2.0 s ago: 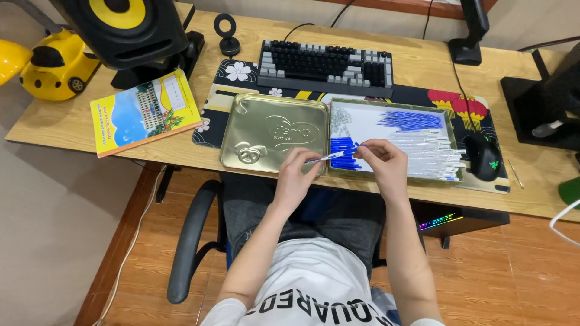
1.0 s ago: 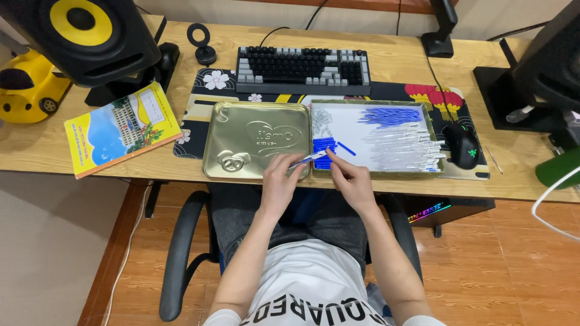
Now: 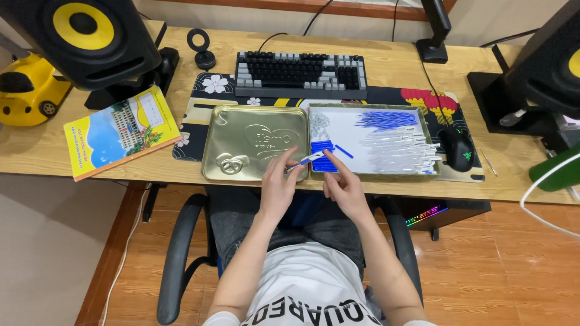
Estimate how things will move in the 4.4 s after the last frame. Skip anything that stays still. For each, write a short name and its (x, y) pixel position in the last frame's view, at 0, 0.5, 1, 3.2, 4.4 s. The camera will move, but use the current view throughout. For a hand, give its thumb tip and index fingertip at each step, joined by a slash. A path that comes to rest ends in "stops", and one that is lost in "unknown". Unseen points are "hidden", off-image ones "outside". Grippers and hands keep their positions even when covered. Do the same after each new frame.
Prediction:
clear pen with blue insert and white clip: (303, 162) (306, 165) (253, 133) (217, 129) (217, 129)
left hand: (304, 168)/(298, 150) (307, 169)/(305, 157) (255, 137)/(253, 134) unknown
right hand: (328, 176)/(326, 150) (331, 174)/(328, 152) (352, 169)/(361, 139) unknown

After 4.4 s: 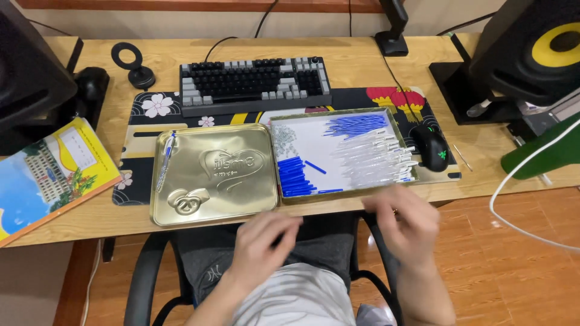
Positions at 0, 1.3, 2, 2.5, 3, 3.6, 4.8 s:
left hand: (294, 230)/(298, 227) (290, 208)/(292, 205) outside unknown
right hand: (388, 200)/(372, 208) (348, 152)/(347, 148) (350, 130)/(354, 126) (414, 182)/(426, 183) (341, 163)/(341, 161) (354, 162)/(354, 158) (333, 146)/(334, 143)

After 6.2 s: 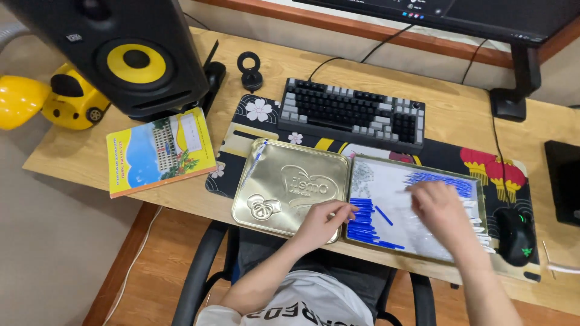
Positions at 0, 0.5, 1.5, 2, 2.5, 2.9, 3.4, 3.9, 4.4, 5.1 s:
clear pen barrel with white clip: hidden (322, 188) (325, 190) (338, 194) (333, 197) (335, 196) (336, 196) (331, 196) (333, 201) (343, 200)
thin blue ink refill: hidden hidden hidden hidden hidden hidden hidden (410, 221) (385, 190) (388, 196)
left hand: (348, 208)/(359, 210) (329, 192)/(331, 180) (334, 193)/(335, 187) (347, 201)/(348, 189) (343, 203)/(344, 193) (345, 202)/(344, 192) (346, 202)/(344, 190) (346, 202)/(341, 191) (349, 204)/(345, 194) (348, 205)/(353, 192)
right hand: (415, 204)/(408, 193) (371, 175)/(372, 170) (374, 174)/(371, 167) (355, 195)/(357, 188) (349, 197)/(352, 191) (405, 179)/(405, 179) (423, 180)/(420, 178) (388, 199)/(388, 194) (361, 197)/(363, 192) (358, 199)/(361, 195)

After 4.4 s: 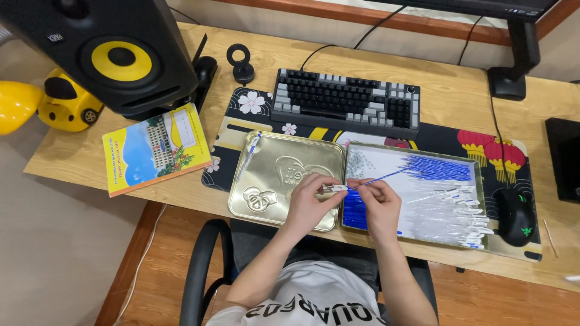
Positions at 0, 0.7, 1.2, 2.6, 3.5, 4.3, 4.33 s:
left hand: (345, 193)/(340, 183) (344, 194)/(348, 180) (339, 194)/(340, 174) (333, 184)/(336, 172) (330, 184)/(338, 177) (335, 188)/(345, 183) (335, 189)/(345, 184)

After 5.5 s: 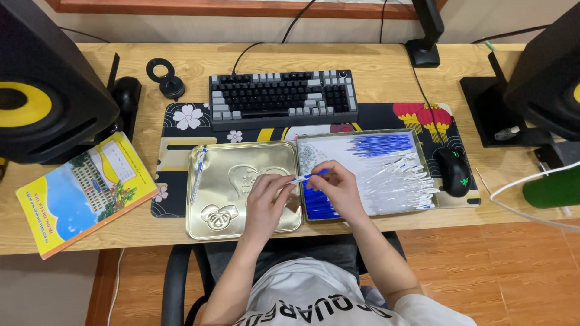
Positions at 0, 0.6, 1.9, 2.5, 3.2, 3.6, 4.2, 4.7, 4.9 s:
clear pen barrel with white clip: (294, 181) (289, 172) (289, 184) (291, 181) (298, 182) (232, 171) (207, 178) stops
blue pen plunger: (313, 175) (305, 166) hidden hidden hidden hidden hidden hidden hidden
left hand: (293, 186)/(294, 177) (290, 174)/(291, 168) (290, 186)/(289, 175) (291, 185)/(290, 175) (296, 186)/(296, 178) (235, 176)/(231, 174) (256, 189)/(252, 181) (280, 204)/(269, 182) (281, 203)/(268, 182)
right hand: (313, 176)/(314, 173) (312, 164)/(311, 160) (313, 187)/(306, 168) (315, 186)/(309, 167) (325, 187)/(324, 160) (337, 183)/(332, 164) (382, 166)/(382, 160) (389, 167)/(385, 166) (385, 169)/(383, 164)

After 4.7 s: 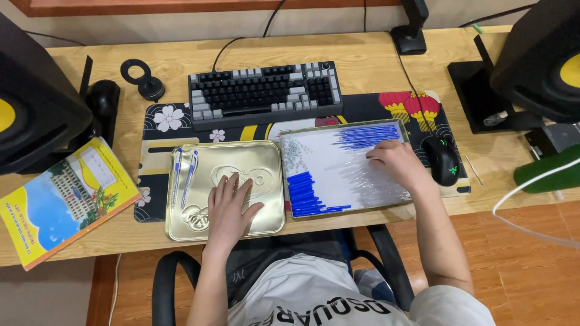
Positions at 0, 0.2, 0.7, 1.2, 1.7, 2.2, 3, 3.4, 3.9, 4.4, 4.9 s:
clear pen barrel with white clip: hidden hidden (375, 152) (271, 183) (298, 209) (294, 200) (271, 193) (272, 191) (269, 191) (272, 190) (259, 187)
left hand: (261, 204)/(249, 182) (262, 202)/(249, 181) (262, 194)/(250, 174) (273, 187)/(272, 175) (306, 215)/(301, 200) (306, 210)/(297, 191) (280, 194)/(276, 182) (279, 193)/(276, 182) (277, 192)/(275, 181) (277, 194)/(275, 182) (268, 189)/(262, 177)
right hand: (373, 160)/(369, 159) (368, 162)/(366, 157) (368, 154)/(365, 151) (305, 163)/(299, 155) (309, 159)/(308, 156) (316, 153)/(311, 146) (293, 186)/(291, 183) (290, 185)/(287, 182) (286, 186)/(281, 182) (363, 138)/(360, 136) (351, 132)/(346, 120)

